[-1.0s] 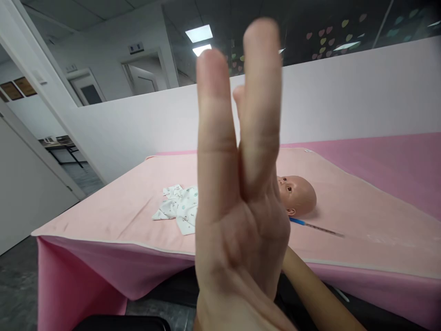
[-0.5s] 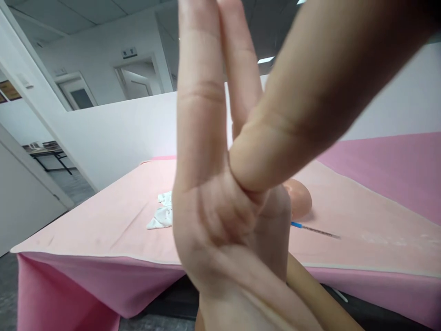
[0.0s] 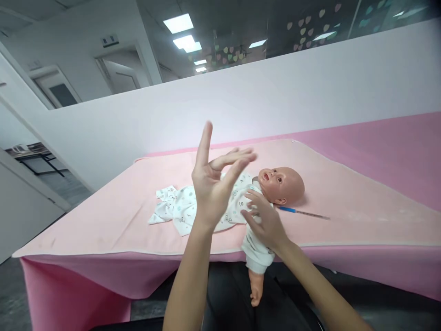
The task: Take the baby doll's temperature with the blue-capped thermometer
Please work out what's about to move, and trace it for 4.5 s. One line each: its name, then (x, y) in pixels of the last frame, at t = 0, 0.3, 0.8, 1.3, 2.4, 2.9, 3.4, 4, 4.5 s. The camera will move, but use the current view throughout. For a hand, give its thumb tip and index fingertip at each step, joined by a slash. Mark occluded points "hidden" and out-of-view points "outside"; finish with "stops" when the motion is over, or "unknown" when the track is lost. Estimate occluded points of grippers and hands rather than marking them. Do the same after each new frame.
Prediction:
blue-capped thermometer: (303, 212) (303, 212) (313, 229) (300, 212) (252, 195) (256, 211) (265, 194) (276, 201) (266, 200)
left hand: (245, 162)/(211, 127) (219, 181)/(217, 178) (215, 201)/(216, 200) stops

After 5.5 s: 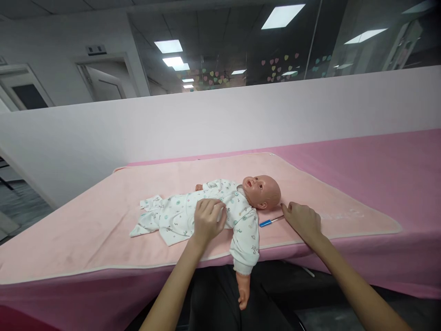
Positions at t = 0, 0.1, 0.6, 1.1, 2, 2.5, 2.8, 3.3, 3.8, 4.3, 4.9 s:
left hand: (223, 209)/(226, 207) (234, 202)/(236, 198) (236, 196)/(238, 192) (234, 195)/(236, 192) (233, 195)/(233, 193) (231, 195)/(233, 194) (231, 196)/(233, 195) (230, 198)/(232, 198) (219, 204)/(222, 200) (219, 208)/(223, 206) (222, 206)/(223, 201)
right hand: (286, 206)/(292, 214) (286, 204)/(292, 210) (240, 196)/(233, 189) (239, 197)/(234, 188) (237, 193)/(236, 187) (236, 194)/(236, 193) (236, 195)/(235, 192) (238, 195)/(232, 192) (234, 200)/(229, 190) (229, 204)/(222, 203) (231, 203)/(224, 202)

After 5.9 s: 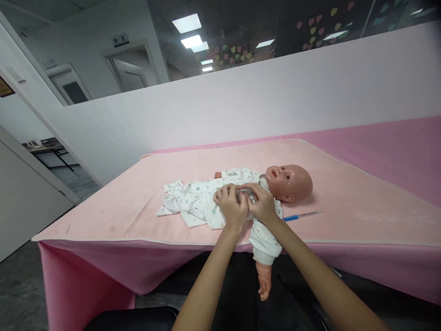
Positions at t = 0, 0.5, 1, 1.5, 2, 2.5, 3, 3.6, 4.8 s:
left hand: (240, 194)/(242, 191) (239, 190)/(242, 189) (231, 197)/(235, 194) (224, 202)/(228, 201) (227, 201)/(228, 200) (226, 203)/(227, 200) (193, 210)/(192, 203) (254, 195)/(252, 186) (235, 167)/(230, 164)
right hand: (248, 194)/(242, 189) (246, 191)/(241, 188) (246, 189)/(244, 188) (234, 203)/(227, 198) (233, 202)/(230, 201) (233, 202)/(228, 201) (283, 200)/(278, 193) (319, 211)/(311, 209) (241, 173)/(244, 167)

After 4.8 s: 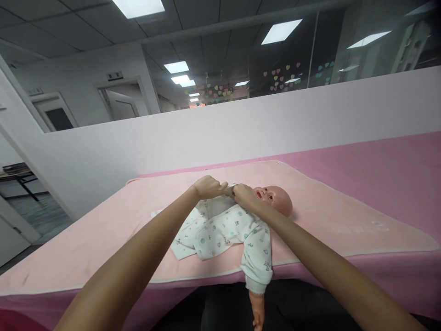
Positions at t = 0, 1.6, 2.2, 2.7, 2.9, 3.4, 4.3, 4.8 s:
left hand: (224, 191)/(220, 188) (220, 191)/(217, 199) (211, 186)/(214, 193) (209, 190)/(210, 191) (210, 190)/(209, 189) (213, 190)/(210, 193) (212, 193)/(211, 191) (208, 198)/(210, 193)
right hand: (231, 196)/(232, 190) (275, 190)/(266, 193) (293, 189)/(286, 187) (285, 186)/(276, 188) (282, 188)/(271, 191) (283, 188)/(276, 189) (281, 187)/(270, 191) (291, 186)/(282, 187)

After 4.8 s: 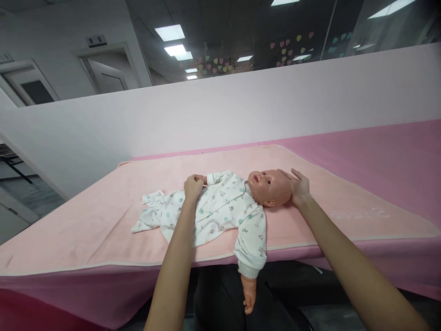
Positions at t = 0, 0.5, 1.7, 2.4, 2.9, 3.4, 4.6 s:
left hand: (201, 182)/(204, 178) (202, 182)/(203, 176) (203, 181)/(203, 175) (200, 182)/(200, 179) (231, 184)/(231, 177) unknown
right hand: (291, 171)/(281, 171) (278, 175)/(269, 175) (280, 173)/(268, 175) (279, 173)/(268, 176) (279, 172)/(265, 177) (292, 172)/(289, 170) (243, 162)/(244, 160)

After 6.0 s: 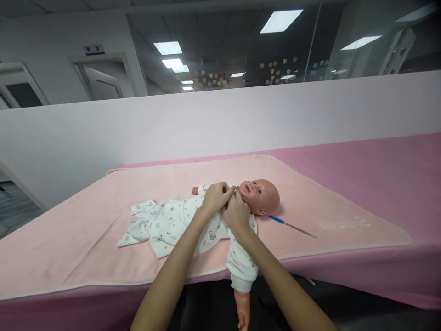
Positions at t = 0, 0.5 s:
left hand: (231, 187)/(225, 198) (233, 197)/(234, 196)

